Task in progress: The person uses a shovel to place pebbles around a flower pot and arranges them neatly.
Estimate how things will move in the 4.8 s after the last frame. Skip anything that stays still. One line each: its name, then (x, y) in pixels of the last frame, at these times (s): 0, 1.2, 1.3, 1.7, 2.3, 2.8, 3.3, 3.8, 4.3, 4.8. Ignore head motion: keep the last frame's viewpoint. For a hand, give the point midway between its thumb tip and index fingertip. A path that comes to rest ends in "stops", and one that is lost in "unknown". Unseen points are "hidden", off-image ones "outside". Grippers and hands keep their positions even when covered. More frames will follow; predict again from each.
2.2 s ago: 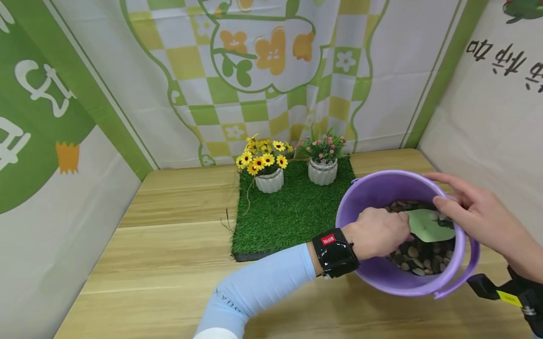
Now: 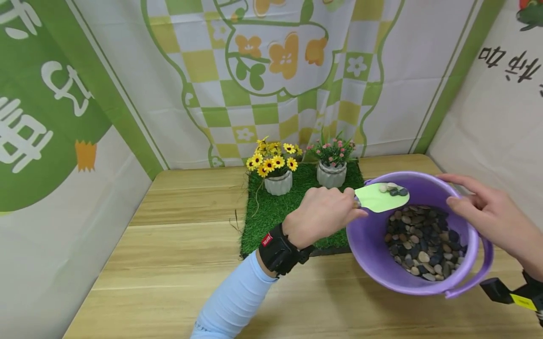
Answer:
light green garden shovel: (374, 198) (340, 183) (336, 181) (330, 179) (335, 186) (337, 187) (340, 191) (339, 194) (339, 195) (333, 197)
scoopful of pebbles: (393, 190) (357, 174) (353, 173) (345, 172) (348, 179) (350, 180) (352, 185) (351, 188) (347, 187) (342, 188)
left hand: (344, 212) (315, 199) (311, 197) (307, 196) (312, 199) (314, 201) (319, 204) (319, 205) (319, 206) (313, 208)
right hand: (429, 186) (429, 187) (430, 187) (432, 186) (431, 187) (434, 188) (437, 188) stops

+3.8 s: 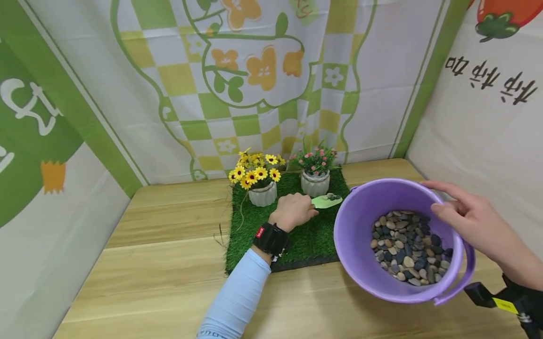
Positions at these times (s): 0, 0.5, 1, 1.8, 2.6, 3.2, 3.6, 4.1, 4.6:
light green garden shovel: (322, 202) (323, 203) (317, 204) (300, 205) (283, 202) (291, 209) (303, 217) (322, 233) (342, 250)
scoopful of pebbles: (332, 197) (328, 196) (323, 198) (319, 201) stops
left hand: (304, 213) (304, 214) (298, 217) (281, 218) (261, 220) (266, 227) (274, 234) (290, 245) (310, 258)

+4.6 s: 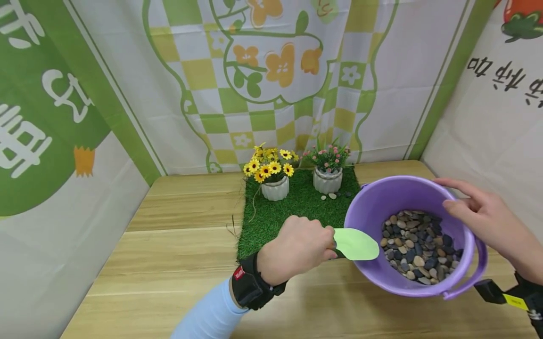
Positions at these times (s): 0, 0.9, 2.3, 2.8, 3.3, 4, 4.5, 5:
light green garden shovel: (352, 244) (371, 252) (382, 265) (387, 267) (386, 265) (386, 267) (396, 265) (410, 263)
left hand: (320, 250) (338, 254) (355, 254) (363, 256) (363, 256) (362, 259) (366, 260) (379, 256)

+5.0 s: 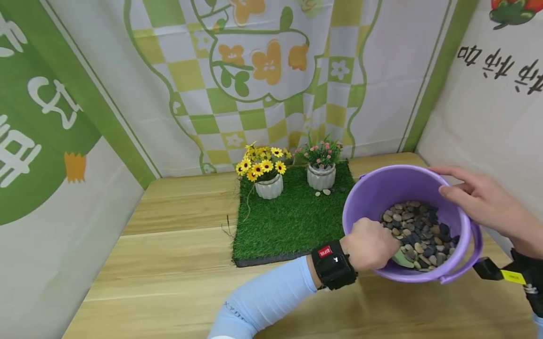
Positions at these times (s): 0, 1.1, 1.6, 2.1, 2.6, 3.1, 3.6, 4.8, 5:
light green garden shovel: (402, 257) (409, 234) (414, 223) (412, 221) (404, 214) (399, 222) (390, 221) (354, 210) (351, 211)
scoopful of pebbles: hidden (421, 226) (426, 216) (425, 214) (417, 206) (414, 216) (407, 215) (369, 204) (368, 205)
left hand: (371, 251) (380, 237) (383, 228) (378, 223) (374, 219) (369, 225) (361, 225) (327, 222) (324, 223)

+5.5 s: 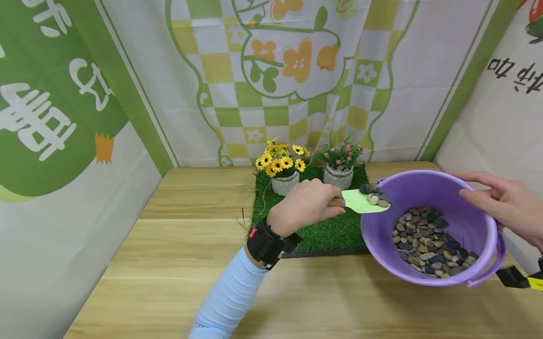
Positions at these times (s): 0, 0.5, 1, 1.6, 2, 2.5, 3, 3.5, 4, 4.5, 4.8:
light green garden shovel: (359, 202) (338, 191) (324, 186) (322, 186) (324, 190) (325, 193) (320, 196) (311, 196) (312, 192) (306, 190) (306, 188)
scoopful of pebbles: (375, 196) (352, 184) (338, 179) (335, 180) (335, 184) (334, 189) stops
left hand: (330, 211) (312, 199) (302, 194) (303, 195) (305, 196) (306, 199) (302, 203) (293, 203) (293, 200) (287, 198) (286, 197)

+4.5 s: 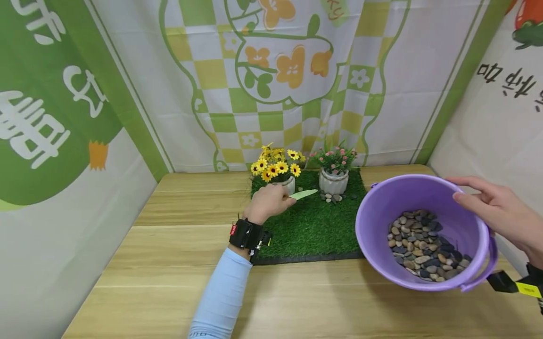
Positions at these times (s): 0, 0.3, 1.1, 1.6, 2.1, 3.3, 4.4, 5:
light green garden shovel: (301, 194) (301, 192) (302, 193) (306, 193) (319, 201) (347, 225) (377, 246) (386, 248)
left hand: (282, 203) (281, 201) (281, 205) (283, 205) (293, 212) (319, 234) (348, 250) (357, 248)

